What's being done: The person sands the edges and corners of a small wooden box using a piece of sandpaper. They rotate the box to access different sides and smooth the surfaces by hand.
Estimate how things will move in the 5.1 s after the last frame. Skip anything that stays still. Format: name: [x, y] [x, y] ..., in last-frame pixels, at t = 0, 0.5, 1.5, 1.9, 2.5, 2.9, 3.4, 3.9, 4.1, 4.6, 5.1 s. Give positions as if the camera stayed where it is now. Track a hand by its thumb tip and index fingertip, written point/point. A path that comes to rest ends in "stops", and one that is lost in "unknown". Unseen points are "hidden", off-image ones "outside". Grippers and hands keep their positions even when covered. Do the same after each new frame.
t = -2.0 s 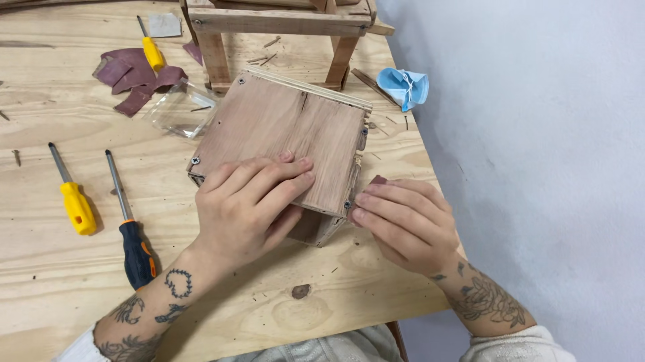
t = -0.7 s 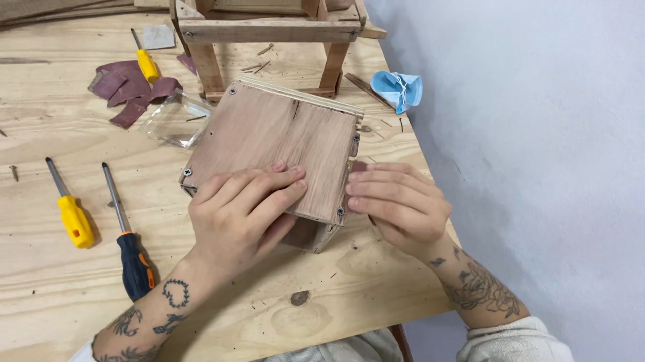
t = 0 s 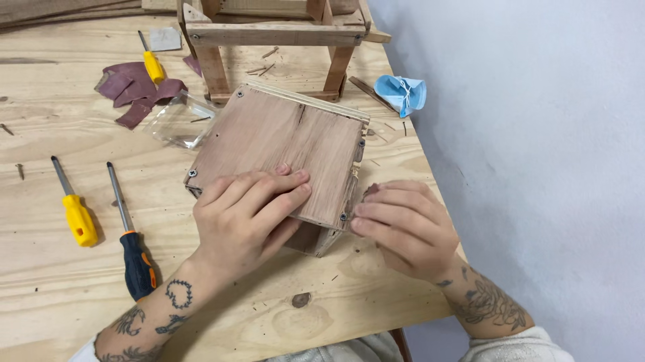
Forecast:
small folded maroon sandpaper piece: [371, 192] [385, 199] hidden hidden hidden hidden hidden hidden hidden hidden [491, 170]
right hand: [370, 219]/[352, 217] [385, 231]/[358, 225] [340, 237]/[345, 233] [337, 215]/[338, 208] [333, 215]/[333, 204] [337, 216]/[337, 207] [338, 217]/[340, 209] [335, 217]/[339, 211] [335, 211]/[343, 205] [333, 218]/[334, 220] [459, 158]/[464, 162]

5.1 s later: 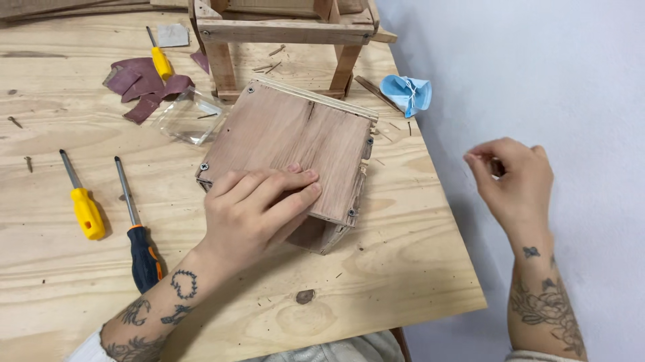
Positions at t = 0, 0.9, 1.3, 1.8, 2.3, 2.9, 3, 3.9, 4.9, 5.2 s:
small folded maroon sandpaper piece: [496, 168] [453, 229] [432, 222] [405, 213] [458, 198] [501, 186] [492, 185] [381, 175] [385, 187] [382, 187]
left hand: [311, 200]/[318, 188] [339, 221]/[345, 186] [320, 214]/[319, 174] [320, 215]/[319, 175] [320, 214]/[319, 174] [322, 213]/[322, 173] [324, 215]/[325, 173] [307, 188]/[317, 168] [298, 206]/[313, 204] [299, 205]/[314, 203]
right hand: [464, 156]/[468, 161] [406, 200]/[401, 196] [372, 205]/[345, 199] [362, 209]/[368, 205] [366, 212]/[348, 202] [476, 174]/[475, 170] [487, 192]/[506, 170] [382, 174]/[383, 176] [369, 213]/[356, 204] [371, 218]/[354, 206]

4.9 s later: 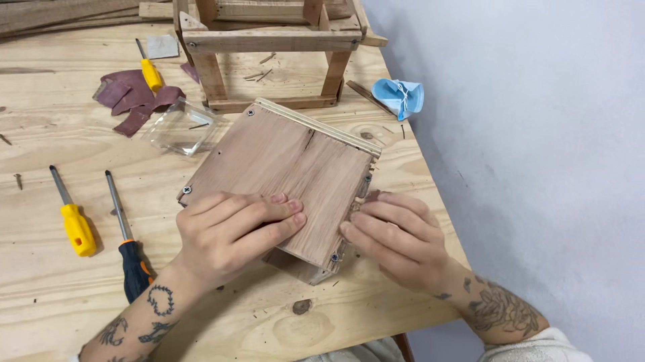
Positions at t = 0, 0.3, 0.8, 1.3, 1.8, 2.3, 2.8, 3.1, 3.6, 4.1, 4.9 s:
small folded maroon sandpaper piece: [375, 198] [372, 198] [380, 186] [378, 187] [369, 209] [366, 198] [376, 225] [393, 232] hidden hidden hidden
right hand: [360, 225]/[346, 216] [361, 230]/[344, 218] [365, 223]/[353, 213] [367, 226]/[352, 218] [353, 245]/[343, 237] [349, 251]/[336, 241] [356, 269]/[340, 260] [372, 275]/[359, 266] [355, 272]/[338, 254] [338, 266]/[339, 257] [382, 249]/[394, 247]

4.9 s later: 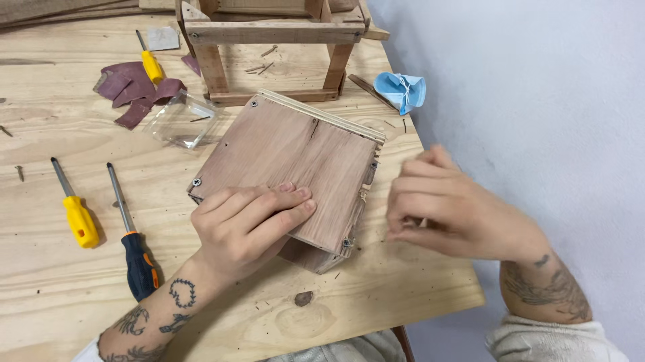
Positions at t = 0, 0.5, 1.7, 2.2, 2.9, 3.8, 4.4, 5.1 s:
small wooden box: [289, 177] [288, 178] [287, 177] [287, 178] [288, 177] [289, 177] [281, 167] [280, 167]
small folded maroon sandpaper piece: hidden hidden hidden hidden [384, 236] [385, 213] [405, 189] [388, 216]
left hand: [292, 205]/[311, 204] [291, 208]/[311, 204] [290, 207]/[311, 204] [290, 208]/[310, 203] [293, 209]/[311, 204] [294, 209]/[312, 204] [279, 195]/[295, 194] [274, 190]/[290, 193]
right hand: [386, 238]/[398, 237] [373, 257]/[370, 239] [337, 259]/[346, 249] [336, 265]/[346, 254] [393, 254]/[389, 261] [373, 253]/[354, 246] [398, 193]/[389, 192] [403, 119]/[409, 120]

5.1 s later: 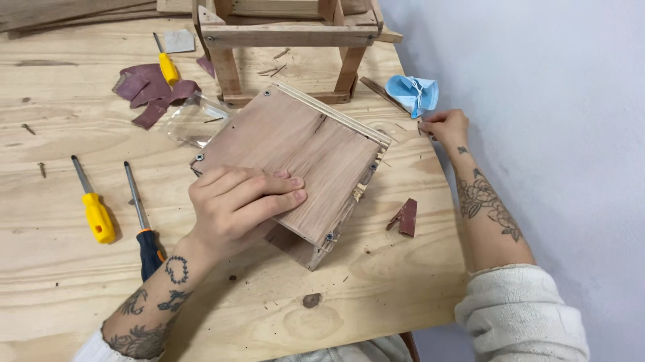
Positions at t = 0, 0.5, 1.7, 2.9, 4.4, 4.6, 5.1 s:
thin dark nail: [419, 129] hidden [309, 230] [332, 221] [330, 228] [331, 229] [320, 231]
right hand: [415, 122]/[422, 123] [422, 126]/[426, 120] [322, 221]/[320, 216] [328, 216]/[328, 208] [324, 220]/[316, 211] [326, 217]/[318, 209] [320, 222]/[316, 211]

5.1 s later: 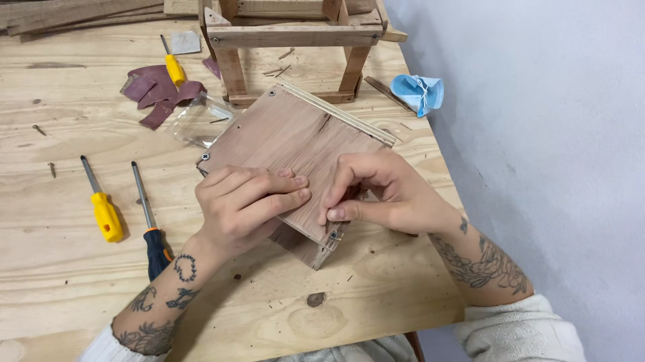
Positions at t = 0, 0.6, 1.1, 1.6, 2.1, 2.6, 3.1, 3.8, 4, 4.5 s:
small folded maroon sandpaper piece: [411, 234] [411, 234] [411, 234] [411, 234] [415, 218] [367, 196] [390, 320] [390, 202] stops
thin dark nail: [326, 226] [342, 219] hidden hidden hidden hidden hidden hidden hidden hidden
left hand: [291, 197]/[302, 200] [291, 198]/[300, 198] [295, 197]/[302, 200] [301, 193]/[300, 198] [310, 199]/[299, 199] [302, 198]/[300, 201] [291, 194]/[303, 197] [310, 199]/[300, 199] stops
right hand: [325, 220]/[321, 210] [343, 213]/[343, 202] [386, 136]/[382, 128] [401, 180]/[394, 169] [407, 212]/[399, 210] [361, 249]/[339, 229] [371, 296]/[366, 283] [391, 142]/[389, 140] [378, 131]/[378, 135] [425, 148]/[428, 144]

